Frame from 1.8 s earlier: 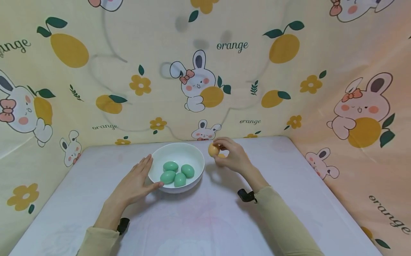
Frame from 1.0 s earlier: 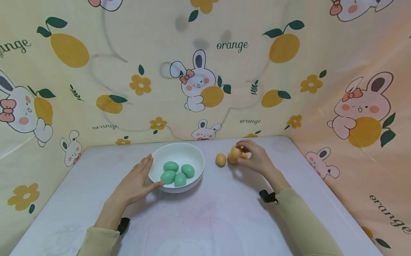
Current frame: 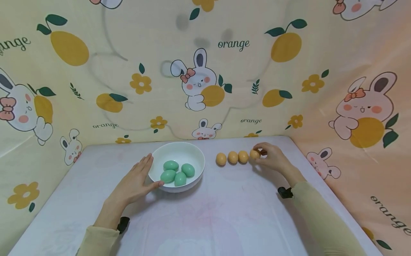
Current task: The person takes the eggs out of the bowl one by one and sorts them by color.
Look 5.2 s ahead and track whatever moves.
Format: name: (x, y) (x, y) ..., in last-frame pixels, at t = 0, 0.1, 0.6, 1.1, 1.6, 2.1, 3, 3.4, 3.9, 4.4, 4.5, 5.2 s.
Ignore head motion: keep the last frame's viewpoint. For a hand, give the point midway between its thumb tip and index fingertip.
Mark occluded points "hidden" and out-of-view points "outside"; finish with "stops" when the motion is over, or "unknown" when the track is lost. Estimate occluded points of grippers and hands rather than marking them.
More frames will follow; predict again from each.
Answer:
right hand: (258, 154) (258, 155) (258, 158) (257, 157) (257, 155) (242, 148) (190, 154) (184, 163) (188, 169) (188, 169) (188, 169) (186, 163)

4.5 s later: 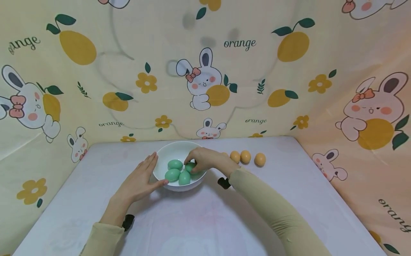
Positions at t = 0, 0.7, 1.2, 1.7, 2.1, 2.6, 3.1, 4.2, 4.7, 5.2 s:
green egg: (191, 168) (189, 162) (193, 156) (205, 154) (216, 156) (226, 162) (228, 172) (228, 178) stops
right hand: (192, 168) (190, 163) (195, 157) (206, 154) (217, 155) (227, 162) (228, 171) (227, 175) (227, 171) (218, 159)

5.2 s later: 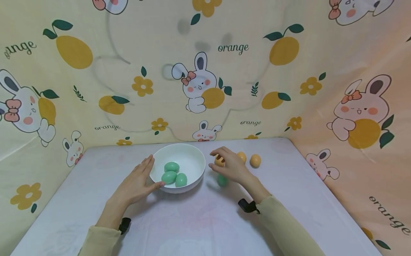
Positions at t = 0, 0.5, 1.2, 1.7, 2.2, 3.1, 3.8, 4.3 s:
green egg: (181, 180) (181, 180) (181, 180) (181, 180) (181, 179) (180, 171) (180, 160) (194, 154)
right hand: (214, 160) (195, 160) (182, 171) (181, 178) (182, 178) (180, 171) (182, 159) (196, 154)

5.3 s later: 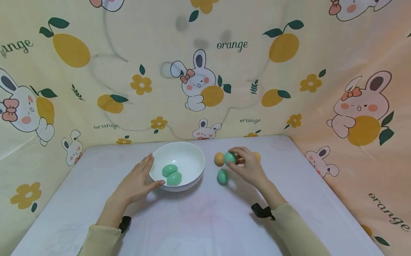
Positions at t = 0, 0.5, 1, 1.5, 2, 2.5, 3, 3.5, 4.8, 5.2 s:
green egg: (230, 159) (235, 169) (234, 176) stops
right hand: (232, 157) (236, 167) (236, 172) (236, 173) (236, 172) (231, 162) (208, 157) (185, 160) (168, 168) (168, 169)

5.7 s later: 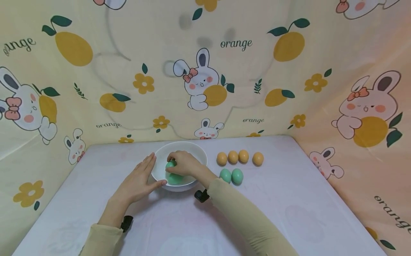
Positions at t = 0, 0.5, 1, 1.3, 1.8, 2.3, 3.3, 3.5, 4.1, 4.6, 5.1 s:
green egg: (170, 167) (172, 164) (174, 161) (177, 159) (192, 156) (210, 153) (245, 159) (248, 164) (250, 174) stops
right hand: (171, 165) (172, 162) (175, 160) (179, 158) (194, 156) (212, 152) (247, 158) (250, 163) (251, 174) stops

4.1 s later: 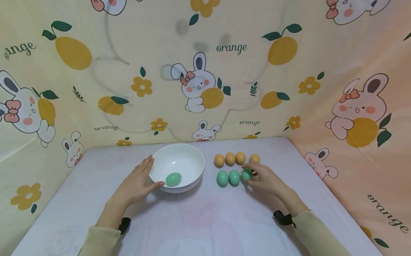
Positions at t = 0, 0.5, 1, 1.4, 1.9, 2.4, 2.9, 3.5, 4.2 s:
right hand: (248, 174) (247, 177) (247, 176) (247, 175) (243, 167) (226, 160) (207, 159) (191, 163) (178, 171)

